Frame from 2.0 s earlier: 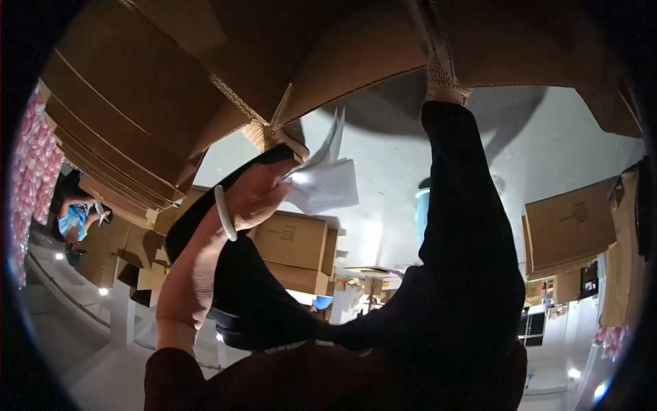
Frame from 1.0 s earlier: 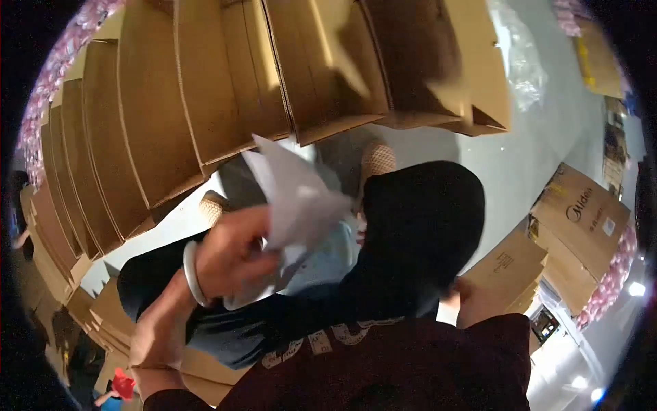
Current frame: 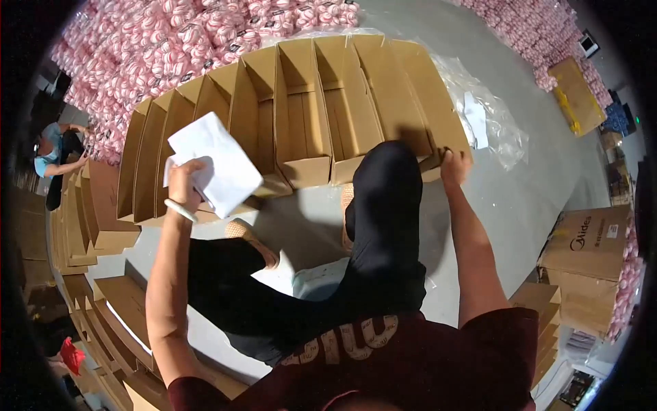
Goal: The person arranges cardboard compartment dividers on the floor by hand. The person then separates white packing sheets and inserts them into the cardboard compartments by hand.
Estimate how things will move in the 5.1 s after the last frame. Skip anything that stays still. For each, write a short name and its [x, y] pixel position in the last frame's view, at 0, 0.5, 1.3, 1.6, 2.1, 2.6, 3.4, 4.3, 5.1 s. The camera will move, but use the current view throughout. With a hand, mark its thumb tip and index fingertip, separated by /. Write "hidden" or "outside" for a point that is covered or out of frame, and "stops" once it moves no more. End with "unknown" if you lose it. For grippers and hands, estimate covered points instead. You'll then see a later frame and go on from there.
stack of white packing sheets: [216, 164] [271, 156] [263, 139] [273, 142] [286, 141] [277, 140] [278, 145] [260, 142] [280, 132]
left hand: [201, 165]/[204, 156] [258, 155]/[261, 148] [227, 133]/[262, 115] [234, 133]/[273, 119] [255, 124]/[279, 114] [263, 145]/[214, 134] [254, 129]/[264, 139] [273, 140]/[273, 143] [262, 143]/[254, 125]
right hand: [446, 154]/[450, 146] [459, 158]/[464, 149] [280, 154]/[271, 142] [285, 157]/[281, 151] [299, 138]/[296, 136] [294, 134]/[290, 130] [283, 134]/[279, 126] [283, 132]/[281, 130] [298, 100]/[292, 101]

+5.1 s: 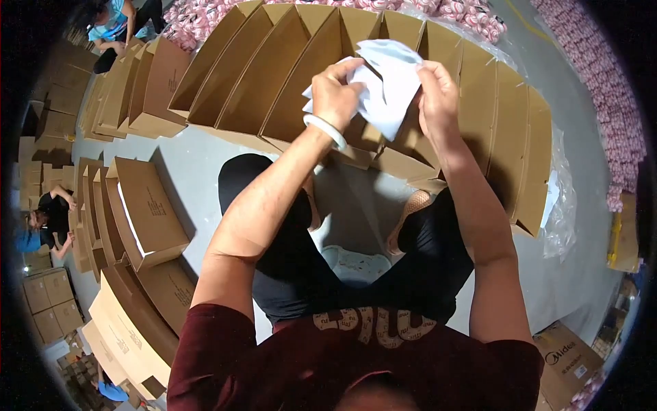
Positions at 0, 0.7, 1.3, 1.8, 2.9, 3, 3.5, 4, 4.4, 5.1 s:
stack of white packing sheets: [386, 87] [418, 83] [385, 60] [386, 73] [396, 97] [394, 85] [401, 94] [417, 103] [399, 113] [388, 117]
left hand: [363, 87]/[362, 66] [388, 116]/[403, 118] [342, 42]/[407, 47] [414, 110]/[421, 89] [381, 68]/[409, 71] [378, 66]/[412, 79] [408, 108]/[391, 68] [366, 80]/[408, 75] [387, 77]/[407, 86] [394, 94]/[407, 94]
right hand: [421, 69]/[414, 66] [449, 46]/[446, 45] [399, 86]/[394, 68] [391, 107]/[400, 100] [399, 101]/[400, 103] [390, 106]/[391, 105] [407, 101]/[403, 92] [445, 78]/[419, 78] [432, 80]/[441, 76] [410, 86]/[414, 93]

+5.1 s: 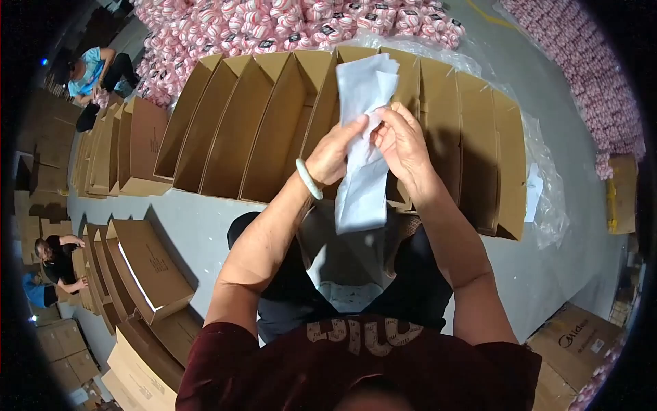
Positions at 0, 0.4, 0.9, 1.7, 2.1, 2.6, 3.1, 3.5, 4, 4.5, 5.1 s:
stack of white packing sheets: [364, 144] [359, 144] [301, 149] [235, 214] [217, 206] [222, 191] [228, 186] [230, 175] [219, 181] [219, 183] [231, 184]
white packing sheet: hidden [401, 100] [472, 185] [456, 160] [443, 150] [442, 141] [447, 141] [450, 141] [437, 145] [432, 148] hidden
left hand: [366, 120]/[380, 116] [358, 118]/[370, 121] [277, 112]/[292, 110] [184, 163]/[199, 162] [181, 155]/[198, 153] [193, 147]/[208, 143] [186, 143]/[205, 137] [184, 148]/[213, 141] [180, 142]/[203, 136] [181, 149]/[205, 138] [193, 150]/[219, 146]
right hand: [381, 109]/[386, 115] [399, 112]/[393, 104] [530, 164]/[525, 164] [482, 140]/[483, 133] [462, 130]/[468, 129] [456, 155]/[454, 148] [444, 188]/[441, 184] [435, 193]/[436, 188] [429, 171]/[427, 168] [428, 173]/[423, 171] [430, 195]/[431, 195]

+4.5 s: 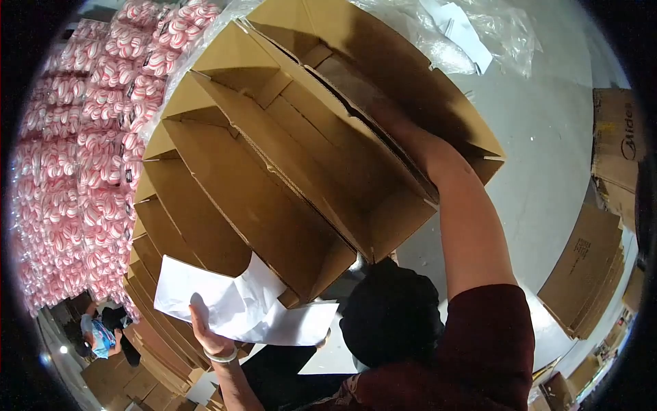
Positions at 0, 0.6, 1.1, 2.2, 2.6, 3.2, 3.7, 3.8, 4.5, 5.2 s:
stack of white packing sheets: [238, 305] [243, 300] [230, 255] [249, 250] [249, 268] [249, 297] [242, 293] [238, 288] [212, 235] [257, 247]
white packing sheet: hidden hidden hidden [262, 84] [352, 68] [347, 86] hidden hidden hidden hidden
left hand: [195, 317]/[197, 295] [200, 312]/[209, 289] [201, 267]/[210, 241] [249, 265]/[243, 240] [249, 283]/[242, 263] [248, 315]/[242, 298] [232, 311]/[234, 292] [228, 307]/[233, 286] [177, 272]/[176, 233] [197, 238]/[210, 218]
right hand: [363, 102]/[359, 103] [387, 112]/[388, 110] [377, 29]/[373, 19] [240, 61]/[236, 63] [358, 57]/[357, 60] [367, 117]/[368, 115] [382, 135]/[382, 129] [388, 131]/[386, 127] [219, 194]/[217, 187] [249, 245]/[228, 249]

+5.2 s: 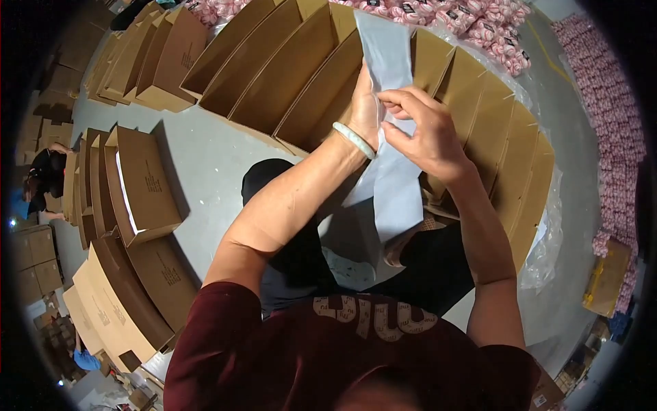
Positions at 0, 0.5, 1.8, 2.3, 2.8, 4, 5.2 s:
stack of white packing sheets: [390, 128] [394, 109] [390, 96] [386, 96] [381, 120] [385, 121] [398, 98]
left hand: [374, 61]/[404, 76] [383, 71]/[416, 88] [375, 70]/[388, 80] [380, 78]/[396, 86] [380, 79]/[404, 88] [386, 79]/[413, 90] [375, 67]/[393, 67]
right hand: [392, 120]/[387, 99] [393, 126]/[396, 118] [385, 106]/[389, 102] [391, 104]/[394, 103] [392, 111]/[396, 106] [398, 104]/[401, 99] [443, 81]/[434, 73]

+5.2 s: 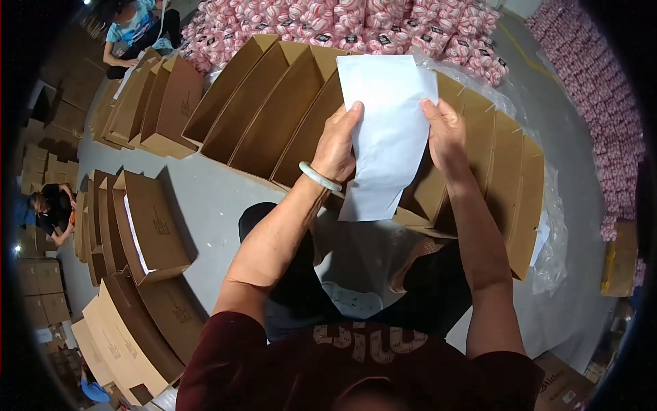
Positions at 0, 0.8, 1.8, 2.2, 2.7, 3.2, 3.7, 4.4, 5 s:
stack of white packing sheets: [385, 128] [359, 154] [322, 146] [341, 129] [377, 164] [376, 132] [350, 111] [350, 129] [324, 98]
white packing sheet: hidden [367, 244] [367, 255] [350, 233] [424, 139] [375, 137] [349, 117] [351, 133] [368, 126]
left hand: [358, 102]/[377, 99] [316, 60]/[327, 60] [267, 93]/[277, 71] [307, 69]/[317, 57] [381, 55]/[413, 67] [360, 83]/[362, 86] [345, 99]/[344, 98] [346, 118]/[343, 116] [336, 109]/[339, 108]
right hand: [426, 104]/[416, 98] [400, 130]/[395, 136] [374, 239]/[371, 239] [368, 220]/[361, 209] [464, 77]/[475, 61] [440, 67]/[442, 63] [375, 102]/[380, 88] [377, 120]/[382, 118] [406, 106]/[402, 103]

